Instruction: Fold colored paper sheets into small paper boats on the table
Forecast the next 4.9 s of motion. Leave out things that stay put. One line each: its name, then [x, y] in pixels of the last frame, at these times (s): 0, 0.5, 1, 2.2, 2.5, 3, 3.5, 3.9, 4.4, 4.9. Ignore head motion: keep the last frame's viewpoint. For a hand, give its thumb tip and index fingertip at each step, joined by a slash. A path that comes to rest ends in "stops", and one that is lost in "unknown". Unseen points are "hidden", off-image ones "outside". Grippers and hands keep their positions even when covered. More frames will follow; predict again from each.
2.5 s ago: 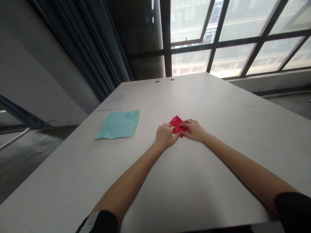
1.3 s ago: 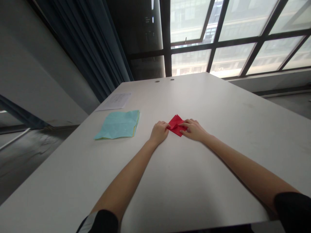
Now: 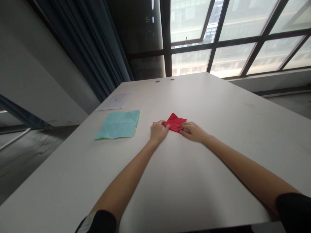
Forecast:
red origami paper: [175, 122] [176, 118] [181, 111] [179, 128] [178, 127] [177, 129] [176, 129] [177, 128] [177, 131] [178, 127]
left hand: [169, 125]/[167, 123] [170, 123]/[167, 118] [168, 123]/[165, 117] [170, 128]/[169, 124] [169, 128]/[170, 123] [171, 129]/[173, 130] [171, 128]/[169, 125] [168, 128]/[170, 126] [170, 129]/[172, 130] [169, 129]/[172, 128]
right hand: [182, 132]/[179, 133] [181, 127]/[187, 115] [185, 119]/[188, 114] [187, 125]/[186, 122] [190, 126]/[184, 126] [186, 127]/[183, 128] [181, 132]/[179, 128] [181, 131]/[179, 128] [182, 131]/[178, 129] [180, 133]/[181, 135]

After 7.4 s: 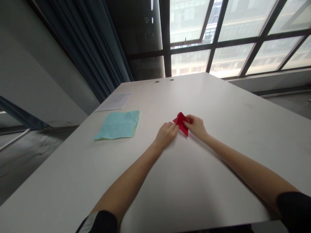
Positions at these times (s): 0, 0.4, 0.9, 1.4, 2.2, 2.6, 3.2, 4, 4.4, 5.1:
red origami paper: [182, 123] [181, 126] [181, 128] [179, 129] [177, 131] [180, 129] [176, 127] stops
left hand: [176, 129]/[177, 129] [175, 130]/[178, 126] [175, 131]/[177, 128] [173, 129]/[174, 118] [182, 138]/[177, 129] [177, 135]/[179, 127] [171, 127]/[175, 125] [171, 127]/[173, 124] [170, 127]/[172, 124] [174, 131]/[179, 128]
right hand: [185, 122]/[183, 121] [185, 124]/[182, 122] [185, 126]/[179, 122] [184, 126]/[179, 122] [181, 131]/[178, 127] [185, 125]/[182, 121] [183, 126]/[182, 125] [182, 124]/[182, 123] stops

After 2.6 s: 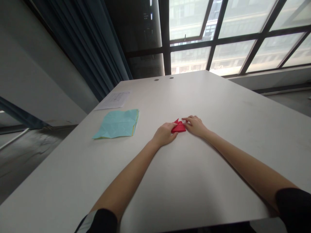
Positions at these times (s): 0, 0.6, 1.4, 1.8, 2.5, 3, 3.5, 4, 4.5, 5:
left hand: [176, 133]/[178, 125] [170, 125]/[174, 123] [170, 125]/[172, 122] [169, 125]/[172, 122] [173, 129]/[178, 126] [174, 130]/[179, 128] [175, 128]/[178, 124] [174, 131]/[175, 124] [177, 133]/[176, 128] [172, 128]/[175, 122]
right hand: [184, 123]/[182, 120] [182, 124]/[181, 123] [181, 122]/[181, 121] [183, 121]/[181, 120] [182, 121]/[179, 120] [185, 121]/[179, 119] [183, 127]/[178, 126] [182, 132]/[178, 125] [182, 127]/[178, 127] [183, 125]/[181, 125]

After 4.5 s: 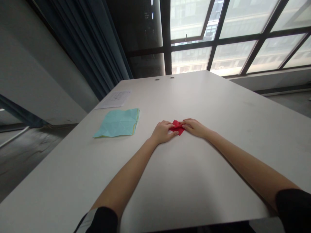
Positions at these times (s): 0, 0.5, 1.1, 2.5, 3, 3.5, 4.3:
left hand: [178, 132]/[177, 127] [172, 127]/[176, 121] [171, 128]/[176, 124] [171, 125]/[171, 123] [172, 127]/[174, 127] [174, 130]/[176, 128] [178, 131]/[176, 127]

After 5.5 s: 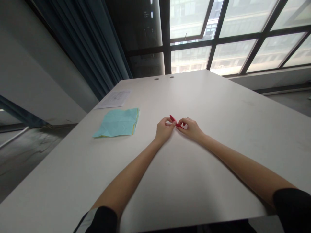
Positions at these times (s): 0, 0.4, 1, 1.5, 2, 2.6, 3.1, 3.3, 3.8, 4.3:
left hand: [176, 122]/[173, 123] [176, 123]/[173, 122] [171, 123]/[175, 120] [175, 129]/[178, 129] [178, 130]/[175, 125] [175, 123]/[176, 122] [174, 122]/[175, 122] [171, 119]/[171, 118] [176, 122]/[173, 117] [176, 123]/[171, 119]
right hand: [178, 127]/[179, 127] [178, 126]/[178, 124] [183, 125]/[177, 120] [184, 127]/[179, 128] [182, 128]/[178, 123] [180, 123]/[178, 121] [182, 124]/[181, 125] [183, 121]/[182, 121] [182, 118]/[181, 120] [180, 120]/[179, 120]

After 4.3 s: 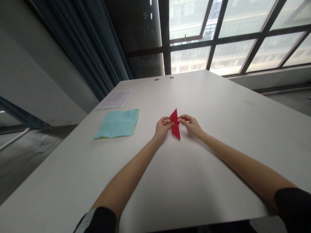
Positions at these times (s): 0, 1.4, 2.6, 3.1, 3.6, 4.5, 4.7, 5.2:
red origami paper: [175, 124] [181, 122] [179, 127] [179, 127] [179, 128] [206, 102] stops
left hand: [175, 123]/[171, 119] [178, 125]/[176, 126] [172, 125]/[174, 127] [177, 131]/[177, 126] [179, 131]/[178, 126] [182, 132]/[177, 124] stops
right hand: [179, 120]/[178, 120] [180, 118]/[180, 118] [183, 125]/[182, 126] [181, 130]/[177, 120] [183, 130]/[182, 130] [209, 102]/[207, 102] [210, 104]/[207, 104] [209, 105]/[207, 105]

